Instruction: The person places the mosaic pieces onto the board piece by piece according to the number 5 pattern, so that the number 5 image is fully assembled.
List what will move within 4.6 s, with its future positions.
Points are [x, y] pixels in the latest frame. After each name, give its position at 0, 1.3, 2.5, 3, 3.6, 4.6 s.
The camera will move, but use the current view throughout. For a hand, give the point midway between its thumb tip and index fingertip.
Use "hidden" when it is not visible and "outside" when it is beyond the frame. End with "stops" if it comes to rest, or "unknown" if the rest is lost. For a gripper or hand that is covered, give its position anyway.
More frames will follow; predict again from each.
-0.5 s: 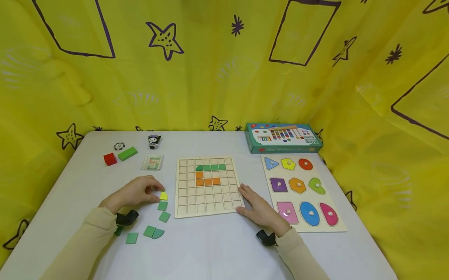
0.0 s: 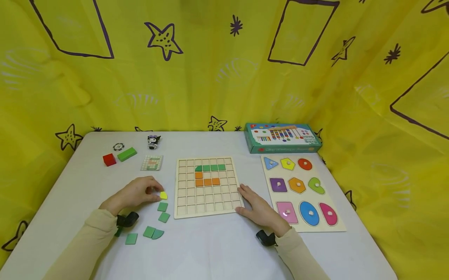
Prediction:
yellow quarter-circle tile: [163, 195] [214, 179] [224, 180] stops
green square tile: [163, 207] [163, 207] [163, 207] [163, 207] [163, 207] [165, 196]
left hand: [165, 196] [215, 182] [218, 177] [183, 184] [161, 206] [169, 199]

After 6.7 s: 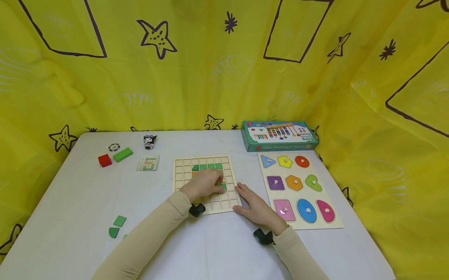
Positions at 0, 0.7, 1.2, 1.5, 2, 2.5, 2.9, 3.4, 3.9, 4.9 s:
green square tile: [161, 217] [161, 217] [161, 217] [161, 217] [161, 217] [168, 208] [192, 196] [219, 191] [224, 194] [224, 194]
left hand: [226, 189] [188, 185] [156, 206] [162, 217] [164, 220] [171, 210] [195, 199] [222, 193] [228, 197] [177, 204]

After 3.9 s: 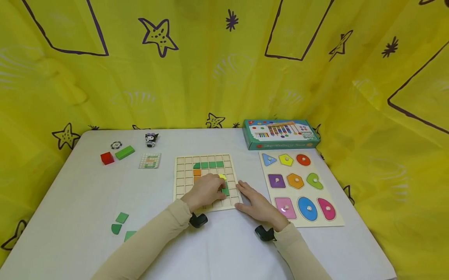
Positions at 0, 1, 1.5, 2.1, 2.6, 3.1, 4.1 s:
green quarter-circle tile: [156, 230] [156, 230] [156, 230] [159, 227] [184, 207] [219, 200] [226, 200]
left hand: [229, 195] [178, 202] [162, 231] [161, 231] [185, 210] [221, 204] [217, 200]

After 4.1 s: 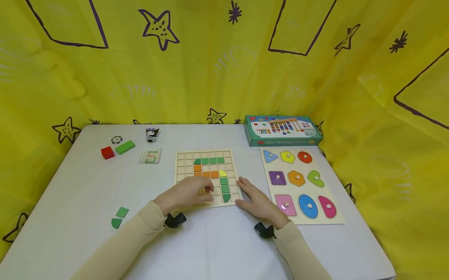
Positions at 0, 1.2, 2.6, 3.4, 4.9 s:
green square tile: hidden [148, 223] [213, 196] [217, 198] [217, 198]
green square tile: [129, 230] [129, 230] [129, 230] hidden [141, 217]
left hand: [217, 197] [152, 227] [218, 199] [210, 198] [144, 220]

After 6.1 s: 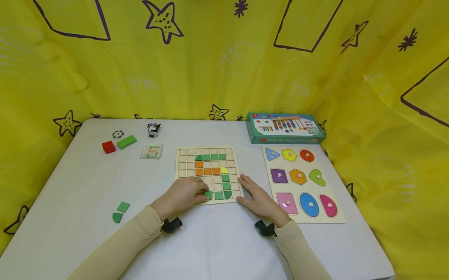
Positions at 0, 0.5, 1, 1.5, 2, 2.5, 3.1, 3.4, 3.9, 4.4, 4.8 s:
green quarter-circle tile: [117, 217] [117, 217] [117, 217] [117, 217] [117, 217] [118, 217] [165, 200] [189, 196] [201, 196] stops
left hand: [211, 196] [209, 195] [139, 197] [118, 218] [121, 221] [122, 219] [169, 203] [192, 198] [204, 197] [198, 192] [146, 189]

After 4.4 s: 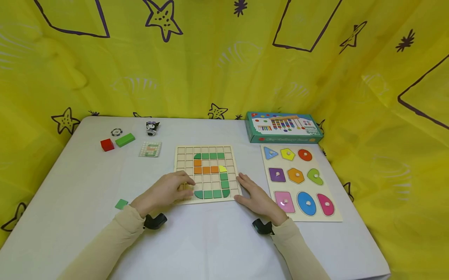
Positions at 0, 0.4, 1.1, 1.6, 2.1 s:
green square tile: [121, 205] [121, 205] [122, 204] [144, 197] [178, 188]
left hand: [196, 190] [144, 188] [124, 206] [146, 200] [181, 191]

